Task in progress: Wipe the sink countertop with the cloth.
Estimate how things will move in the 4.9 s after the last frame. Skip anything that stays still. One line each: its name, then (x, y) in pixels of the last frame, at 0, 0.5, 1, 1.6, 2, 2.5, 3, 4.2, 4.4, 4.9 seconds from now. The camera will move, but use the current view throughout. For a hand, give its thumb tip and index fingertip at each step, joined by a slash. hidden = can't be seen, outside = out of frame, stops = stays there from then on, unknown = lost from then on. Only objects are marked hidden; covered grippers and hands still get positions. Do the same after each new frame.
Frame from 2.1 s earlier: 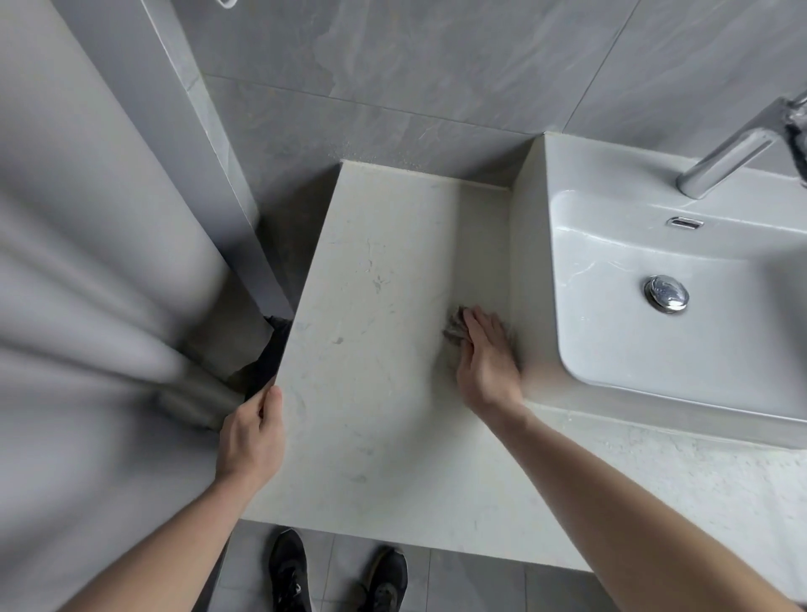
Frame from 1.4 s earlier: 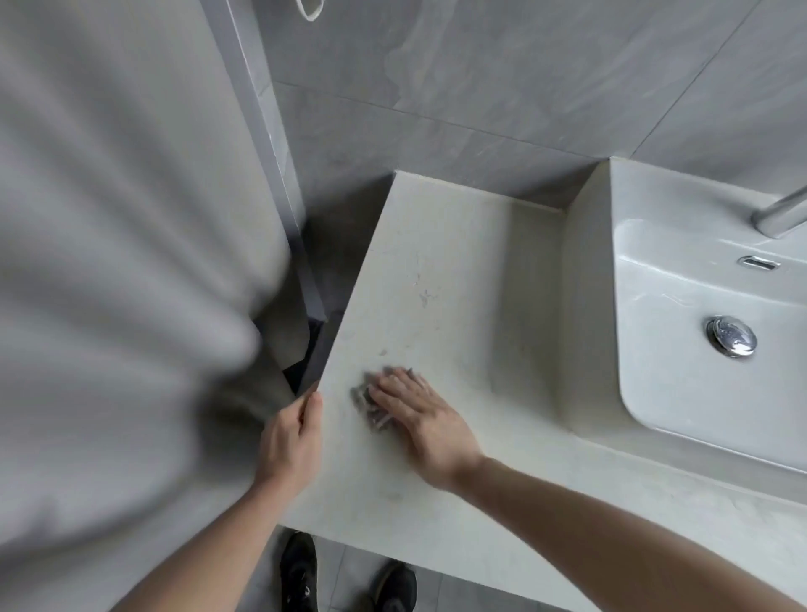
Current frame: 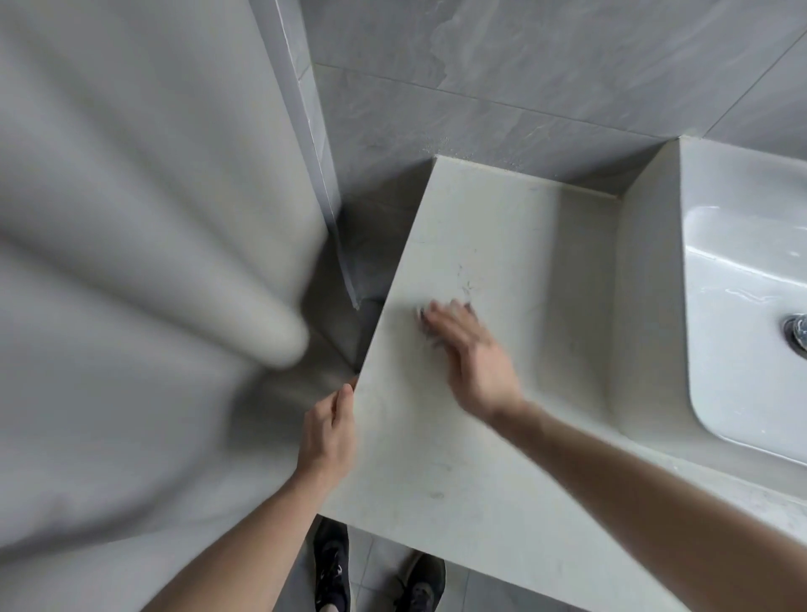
small grey cloth: (435, 322) (389, 374) (399, 485) (425, 262) (478, 205) (549, 205) (401, 206) (418, 205) (564, 210) (431, 208)
left hand: (342, 387)/(356, 412) (342, 388)/(352, 423) (347, 369)/(355, 398) (368, 337)/(371, 346) (365, 339)/(369, 342) (364, 338)/(368, 340) (364, 339)/(372, 339) (366, 338)/(365, 341) stops
right hand: (459, 346)/(432, 314) (410, 404)/(388, 362) (383, 452)/(361, 433) (424, 284)/(421, 252) (476, 221)/(483, 197) (538, 212)/(570, 200) (419, 219)/(402, 204) (440, 227)/(425, 197) (571, 225)/(567, 206) (440, 229)/(432, 211)

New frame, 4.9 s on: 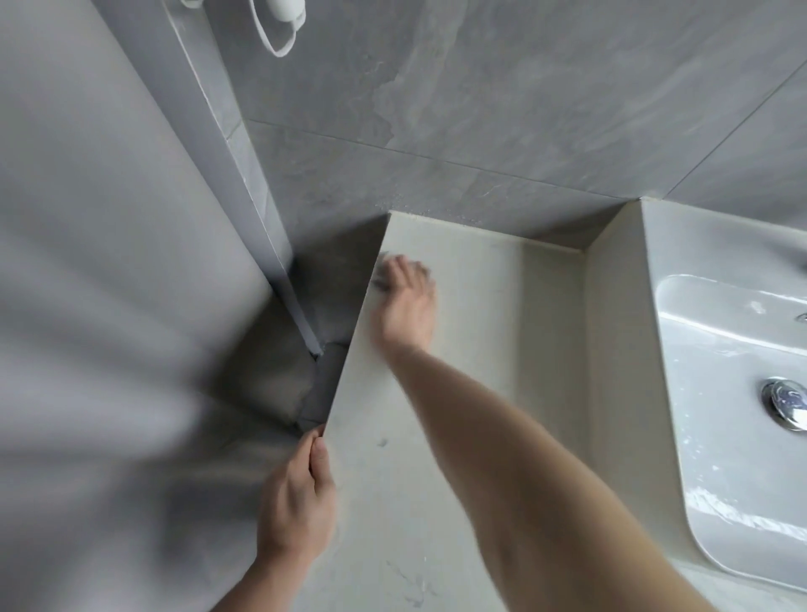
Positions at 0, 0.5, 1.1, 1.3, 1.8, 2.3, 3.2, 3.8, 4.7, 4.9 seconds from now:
small grey cloth: (386, 273) (499, 266) (496, 293) (371, 309) (526, 294) (515, 437) (351, 364) (533, 466) (640, 588) outside
left hand: (314, 438)/(317, 433) (316, 438)/(315, 436) (316, 441)/(320, 426) (315, 442)/(319, 429) (317, 442)/(312, 452) (317, 443)/(311, 454) (318, 440)/(322, 440) (316, 441)/(322, 440) (320, 508)/(309, 481) (406, 549)/(390, 489)
right hand: (396, 298)/(388, 273) (505, 291)/(496, 269) (487, 328)/(496, 296) (383, 337)/(371, 313) (532, 317)/(533, 286) (530, 479)/(527, 430) (365, 396)/(352, 353) (547, 508)/(538, 455) outside/(657, 570) outside/(694, 600)

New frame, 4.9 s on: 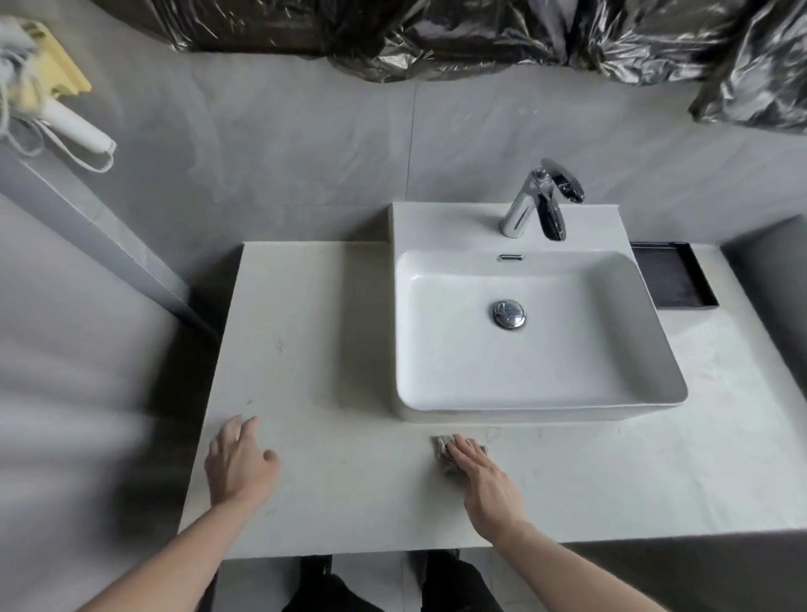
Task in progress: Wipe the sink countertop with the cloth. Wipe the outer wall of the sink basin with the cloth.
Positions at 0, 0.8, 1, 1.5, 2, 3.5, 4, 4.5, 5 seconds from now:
small grey cloth: (446, 452) (456, 225) (471, 211) (399, 254) hidden (410, 406) (526, 399) (445, 407) (488, 447)
left hand: (265, 456)/(254, 427) (406, 364)/(403, 342) (406, 365)/(407, 338) (405, 363)/(399, 336) (405, 361)/(403, 352) (389, 362)/(389, 346) (400, 365)/(401, 369) (402, 367)/(409, 363) (403, 367)/(403, 353)
right hand: (479, 483)/(447, 440) (474, 237)/(453, 225) (483, 231)/(467, 210) (375, 281)/(371, 283) (392, 261)/(391, 255) (450, 421)/(408, 396) (547, 413)/(527, 400) (471, 426)/(444, 401) (509, 435)/(501, 429)

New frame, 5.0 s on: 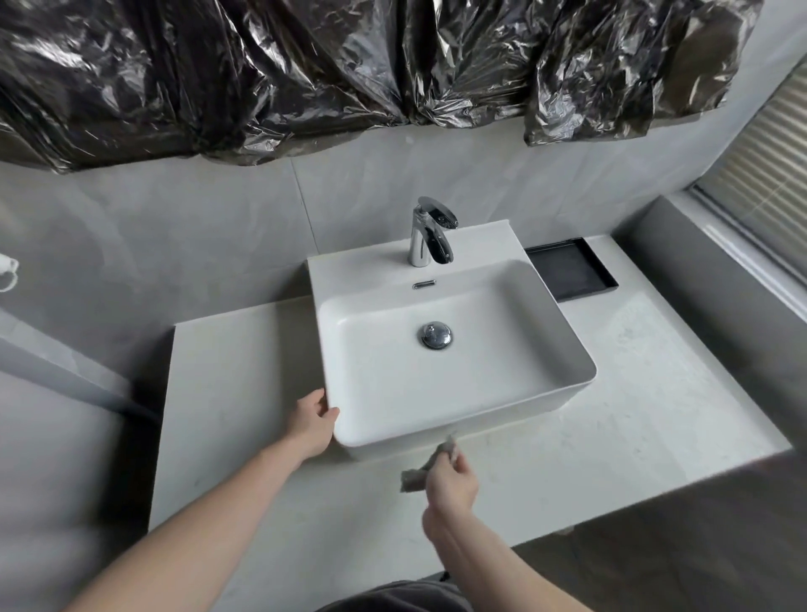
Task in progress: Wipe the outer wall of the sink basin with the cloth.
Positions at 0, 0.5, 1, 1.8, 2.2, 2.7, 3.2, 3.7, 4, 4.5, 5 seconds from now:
small grey cloth: (427, 467) (464, 431) (452, 430) (590, 387) (561, 334) (517, 257) (478, 242) (479, 242) (543, 277) (539, 255) (536, 271)
left hand: (336, 409)/(336, 396) (335, 411)/(336, 394) (333, 412)/(333, 394) (323, 415)/(322, 399) (319, 423)/(316, 417) (321, 426)/(328, 420) (323, 426)/(326, 417) (324, 426)/(324, 414) (323, 429)/(324, 420) (320, 432)/(312, 418) (327, 421)/(315, 410)
right hand: (444, 450)/(436, 446) (475, 423)/(466, 418) (462, 433)/(459, 419) (602, 395)/(588, 376) (584, 340)/(561, 331) (544, 276)/(519, 252) (498, 258)/(485, 231) (505, 256)/(482, 230) (546, 290)/(539, 296) (542, 277)/(527, 272) (536, 293)/(524, 290)

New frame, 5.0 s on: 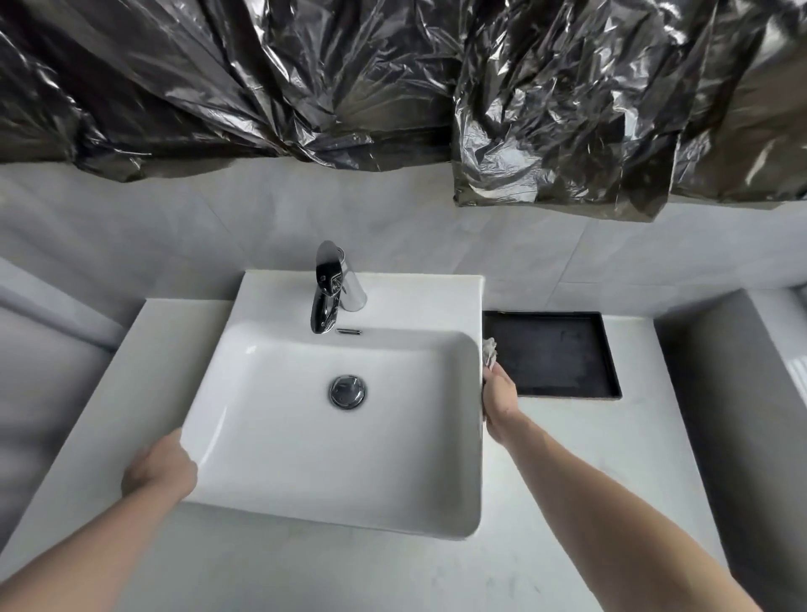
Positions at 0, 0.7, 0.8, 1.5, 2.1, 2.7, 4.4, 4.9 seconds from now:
small grey cloth: (489, 353) (488, 342) (489, 352) (487, 440) (469, 490) (374, 508) (220, 337) (304, 336)
left hand: (174, 458)/(181, 438) (171, 470)/(181, 446) (174, 469)/(181, 440) (178, 472)/(182, 439) (176, 477)/(189, 437) (168, 473)/(192, 453) (180, 435)/(196, 434) (185, 434)/(204, 426)
right hand: (477, 382)/(465, 373) (487, 372)/(478, 368) (486, 381)/(474, 378) (490, 468)/(474, 478) (479, 511)/(464, 483) (392, 527)/(381, 509) (227, 336)/(214, 338) unknown

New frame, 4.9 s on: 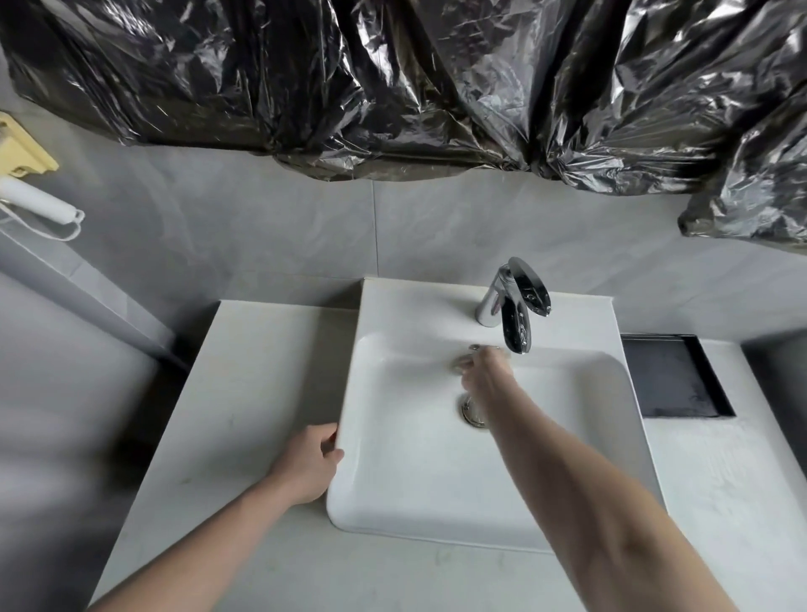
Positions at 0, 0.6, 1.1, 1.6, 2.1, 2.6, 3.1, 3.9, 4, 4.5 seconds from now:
small grey cloth: (460, 351) (573, 354) (512, 278) (517, 309) (507, 313) (485, 336) (504, 356) (535, 372) (554, 360) (510, 280)

